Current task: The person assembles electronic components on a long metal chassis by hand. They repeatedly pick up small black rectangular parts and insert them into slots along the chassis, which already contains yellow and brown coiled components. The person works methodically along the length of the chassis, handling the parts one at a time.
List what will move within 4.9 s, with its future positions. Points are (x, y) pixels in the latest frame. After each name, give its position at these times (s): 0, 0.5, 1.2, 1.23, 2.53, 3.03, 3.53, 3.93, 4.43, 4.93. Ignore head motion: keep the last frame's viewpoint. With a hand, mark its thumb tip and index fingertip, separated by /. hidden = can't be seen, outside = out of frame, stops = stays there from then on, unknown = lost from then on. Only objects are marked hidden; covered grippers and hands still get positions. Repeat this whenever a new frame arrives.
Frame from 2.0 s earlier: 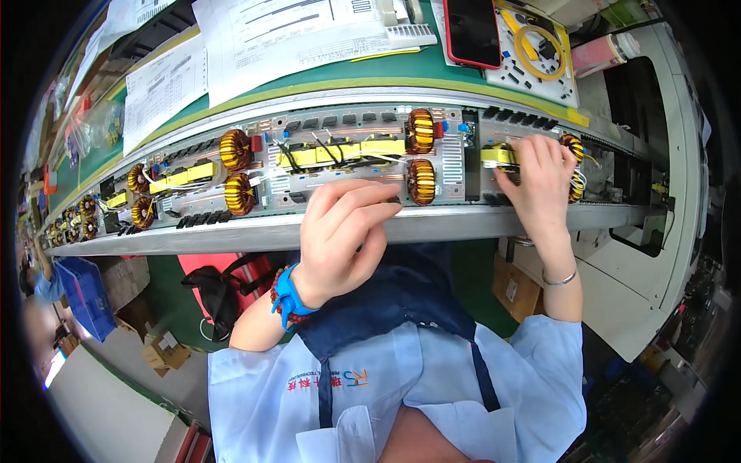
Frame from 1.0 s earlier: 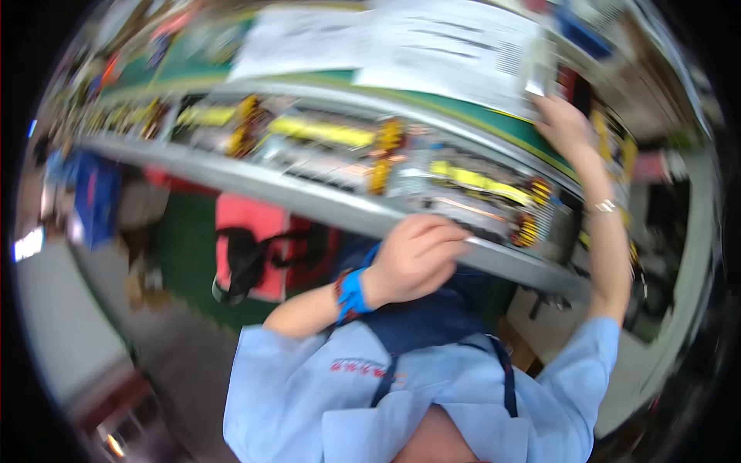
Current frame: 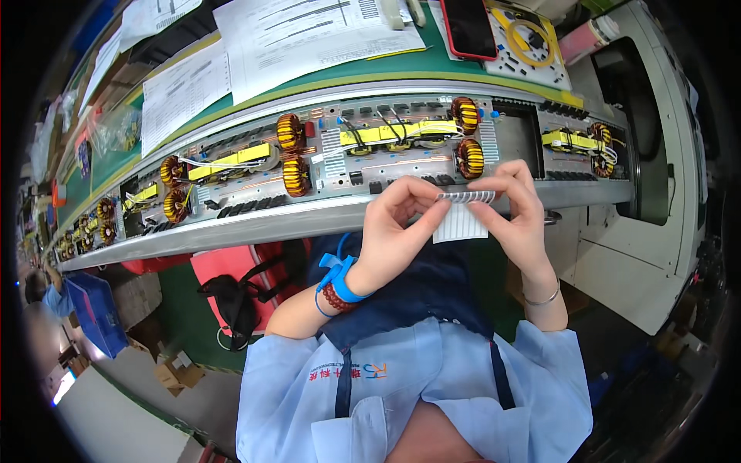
white barcode label sheet: (462, 216) (461, 230) (433, 210) (437, 210) (307, 59) stops
left hand: (445, 208)/(444, 195) (454, 212)/(450, 208) (430, 197)/(420, 198) (429, 197)/(419, 197) (338, 199)/(351, 178) (360, 231)/(368, 214) (364, 231)/(373, 211) (365, 230)/(380, 214) (358, 206)/(373, 187) (378, 182)/(376, 162)
right hand: (471, 206)/(474, 187) (473, 218)/(480, 220) (504, 163)/(509, 158) (508, 153)/(512, 150) (478, 199)/(475, 189) (469, 211)/(466, 202) (464, 215)/(459, 205) (490, 189)/(489, 174) (514, 138)/(507, 116) (404, 184)/(401, 167)

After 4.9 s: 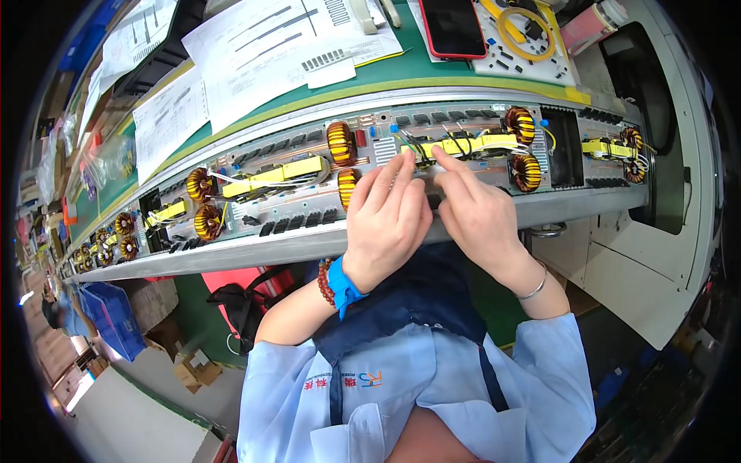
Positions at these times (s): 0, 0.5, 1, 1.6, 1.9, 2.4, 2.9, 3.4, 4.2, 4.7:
left hand: (418, 199)/(417, 179) (448, 216)/(449, 198) (470, 193)/(457, 201) (491, 182)/(492, 166) (507, 152)/(507, 147) (514, 159)/(511, 145) (513, 189)/(521, 174) (516, 104)/(501, 99) (508, 90)/(491, 96) (478, 113)/(471, 101)
right hand: (444, 200)/(442, 183) (493, 202)/(492, 189) (505, 178)/(491, 145) (531, 167)/(525, 146) (530, 171)/(523, 149) (531, 164)/(528, 146) (535, 167)/(534, 151) (560, 118)/(548, 110) (537, 105)/(520, 97) (561, 117)/(551, 103)

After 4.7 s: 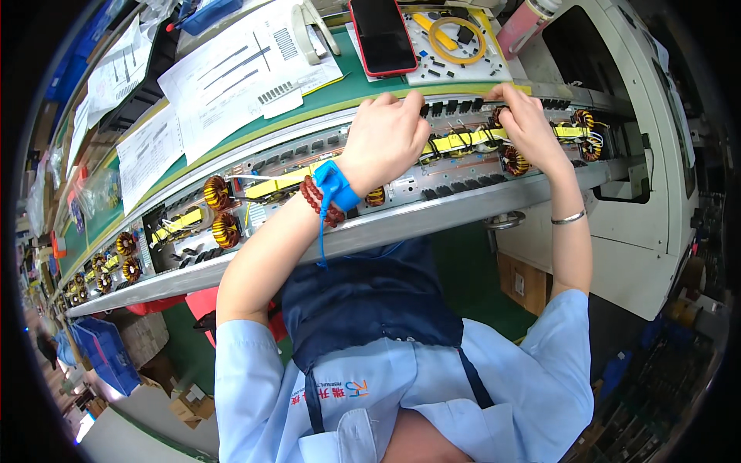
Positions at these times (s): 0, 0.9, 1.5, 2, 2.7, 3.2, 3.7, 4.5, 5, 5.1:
circuit board with coils and yellow transformers: (571, 134) (564, 133) (565, 135) (587, 135) (611, 133) (619, 120) stops
circuit board with coils and yellow transformers: (460, 145) (460, 145) (460, 145) (460, 145) (460, 145) (460, 145) (496, 142) (508, 151) (523, 155) (526, 157)
left hand: (421, 121)/(415, 111) (473, 114)/(459, 107) (376, 219)/(403, 187) (407, 173)/(423, 130) (432, 126)/(438, 111) (443, 124)/(457, 103) (395, 200)/(429, 166) (357, 214)/(375, 180) (366, 210)/(379, 176) (366, 211)/(379, 177)
right hand: (502, 112)/(492, 101) (565, 125)/(566, 99) (549, 140)/(562, 120) (575, 139)/(586, 122) (607, 139)/(614, 124) (553, 118)/(536, 107) (529, 120)/(515, 111) (536, 126)/(516, 106) (511, 167)/(493, 138) (513, 165)/(497, 137)

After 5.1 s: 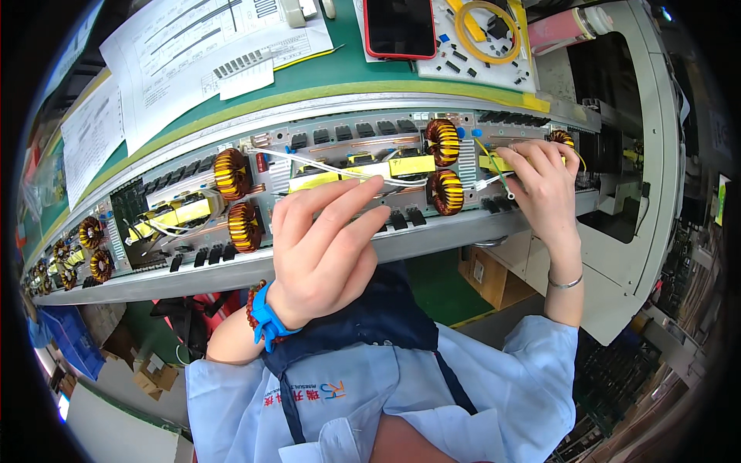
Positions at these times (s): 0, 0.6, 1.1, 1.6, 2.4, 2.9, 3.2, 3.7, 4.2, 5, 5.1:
circuit board with coils and yellow transformers: (523, 163) (544, 168) (571, 173) stops
left hand: (352, 236)/(374, 207) (350, 196)/(360, 151) (325, 161)/(329, 150) (295, 182)/(295, 170) (474, 149)/(459, 132) (473, 144)/(442, 110) (403, 197)/(399, 180) (436, 143)/(415, 116) (372, 190)/(378, 171) (408, 168)/(420, 146) (414, 254)/(436, 238)
right hand: (512, 179)/(506, 151) (519, 192)/(512, 160) (445, 166)/(434, 151) (456, 161)/(450, 153) (477, 174)/(481, 169) (479, 177)/(482, 167) (463, 194)/(466, 177) (466, 198)/(461, 177) (435, 213)/(424, 200) (484, 222)/(485, 206) (528, 228)/(536, 211)

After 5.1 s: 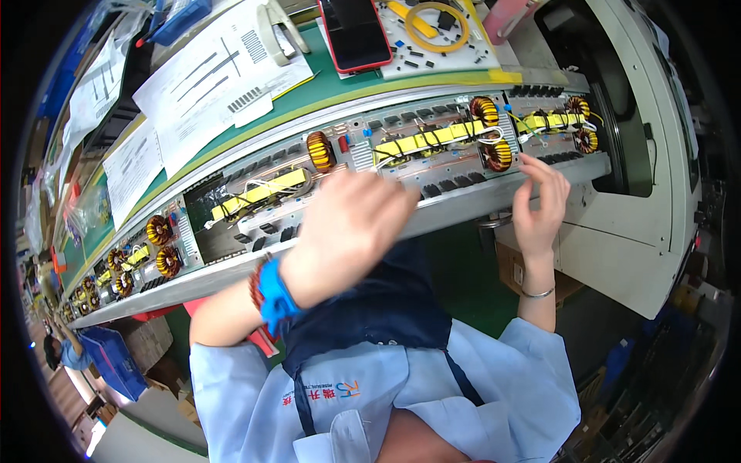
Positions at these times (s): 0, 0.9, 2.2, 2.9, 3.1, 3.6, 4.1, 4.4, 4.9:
white barcode label sheet: (250, 105) (250, 105) (250, 105) (247, 108) (242, 95) (261, 86) (256, 100) stops
left hand: (398, 213)/(410, 192) (398, 246)/(403, 224) (442, 231)/(448, 217) (403, 246)/(412, 229) (401, 249)/(409, 233) (254, 121)/(243, 82) (247, 104)/(251, 73) (226, 101)/(222, 69) (219, 135)/(217, 94)
right hand: (517, 185)/(515, 164) (488, 212)/(484, 197) (515, 149)/(506, 135) (263, 90)/(264, 84) (268, 92)/(270, 90) (284, 73)/(288, 67) (398, 52)/(403, 47) (514, 111)/(519, 108) (511, 113)/(501, 108)

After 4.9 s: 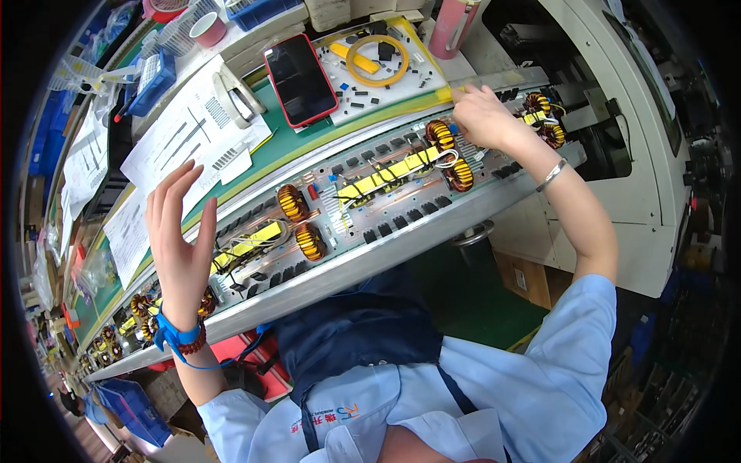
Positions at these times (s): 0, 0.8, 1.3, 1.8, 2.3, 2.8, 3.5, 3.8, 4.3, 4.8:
circuit board with coils and yellow transformers: (518, 130) (513, 129) (518, 116) (556, 99) (523, 60) (523, 60) (523, 60) (523, 60) (523, 60) hidden
circuit board with coils and yellow transformers: (391, 176) (391, 176) (391, 176) (391, 176) (391, 176) (424, 164) (429, 158) (433, 157) stops
left hand: (206, 203)/(198, 169) (258, 266)/(257, 241) (301, 278)/(302, 251) (296, 236)/(300, 196) (376, 130)/(384, 142) (396, 118)/(398, 133) (373, 165)/(380, 133) (385, 164)/(392, 134) (301, 184)/(331, 128) (295, 274)/(312, 238)
right hand: (474, 126)/(464, 123) (495, 155)/(502, 121) (515, 141)/(526, 116) (568, 124)/(580, 105) (570, 121)/(568, 103) (431, 118)/(419, 124) (466, 116)/(446, 106) (463, 120)/(443, 110) (452, 138)/(430, 122) (427, 181)/(409, 143)

